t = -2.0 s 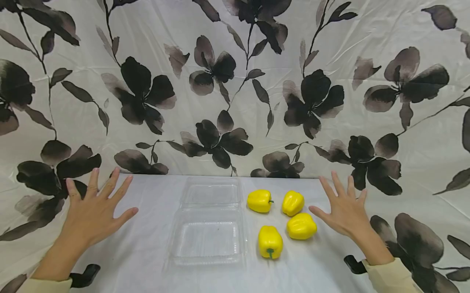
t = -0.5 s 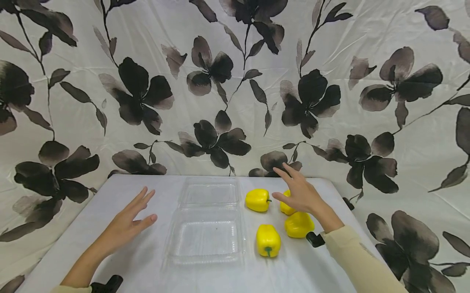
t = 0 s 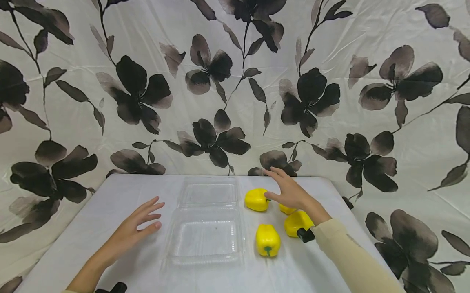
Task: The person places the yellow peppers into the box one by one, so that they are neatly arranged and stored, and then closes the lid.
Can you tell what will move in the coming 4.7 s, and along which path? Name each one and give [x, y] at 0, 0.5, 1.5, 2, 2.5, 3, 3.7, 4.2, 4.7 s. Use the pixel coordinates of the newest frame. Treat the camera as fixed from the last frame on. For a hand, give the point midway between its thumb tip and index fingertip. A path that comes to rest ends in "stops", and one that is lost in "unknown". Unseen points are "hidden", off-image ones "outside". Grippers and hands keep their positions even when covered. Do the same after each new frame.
yellow bell pepper: [256, 199] [256, 199] [257, 200] [257, 200] [256, 197] [246, 194] [218, 204] [204, 214] [198, 219]
left hand: [158, 211] [165, 218] [170, 230] stops
right hand: [257, 182] [250, 188] [247, 199] [248, 200] [248, 197] [238, 195] [211, 205] [196, 214] [190, 219]

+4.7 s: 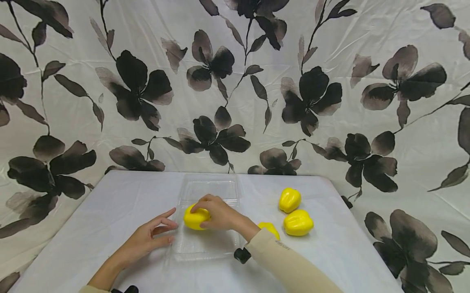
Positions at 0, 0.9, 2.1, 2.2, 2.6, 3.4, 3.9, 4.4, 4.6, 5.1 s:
right hand: [190, 217] [186, 220] [201, 214] [208, 213] [232, 212] [252, 224] [252, 231] [252, 232] [254, 235] [257, 236]

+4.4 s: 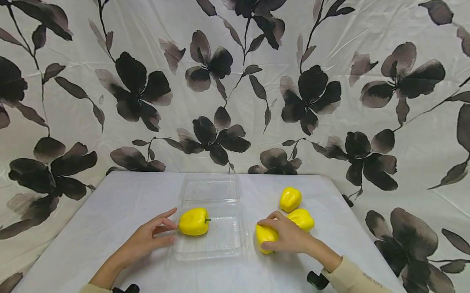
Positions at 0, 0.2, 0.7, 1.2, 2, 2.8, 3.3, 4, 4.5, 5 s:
yellow bell pepper: [267, 238] [267, 238] [266, 237] [265, 237] [251, 219] [214, 227] [203, 233] [195, 238] [192, 241] [192, 241]
right hand: [252, 232] [254, 235] [257, 236] [257, 237] [245, 220] [209, 227] [200, 231] [191, 238] [188, 241] [187, 243]

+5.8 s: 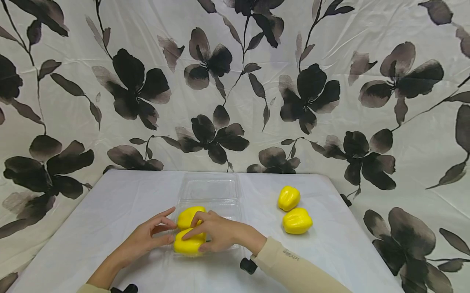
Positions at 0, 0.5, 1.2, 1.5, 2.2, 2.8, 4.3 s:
right hand: [186, 243] [185, 243] [188, 242] [192, 240] [231, 211] [257, 196] [279, 199]

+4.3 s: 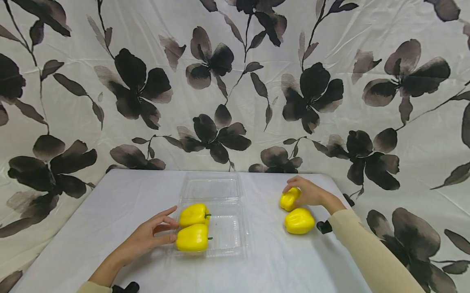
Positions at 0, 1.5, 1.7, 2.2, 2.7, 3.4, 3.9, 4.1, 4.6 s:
yellow bell pepper: [291, 199] [288, 198] [286, 197] [275, 194] [265, 194] [248, 199] [236, 204] [231, 207] [225, 212]
right hand: [281, 198] [280, 196] [278, 195] [267, 193] [257, 192] [241, 198] [228, 203] [223, 205] [217, 210]

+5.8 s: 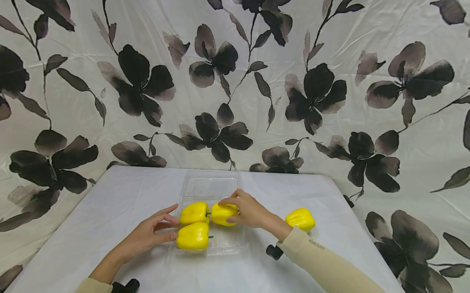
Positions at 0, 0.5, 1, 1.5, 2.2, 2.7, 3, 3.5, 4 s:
right hand: [217, 212] [217, 213] [218, 214] [221, 213] [257, 208] [279, 211] [288, 216] [293, 221] [293, 223]

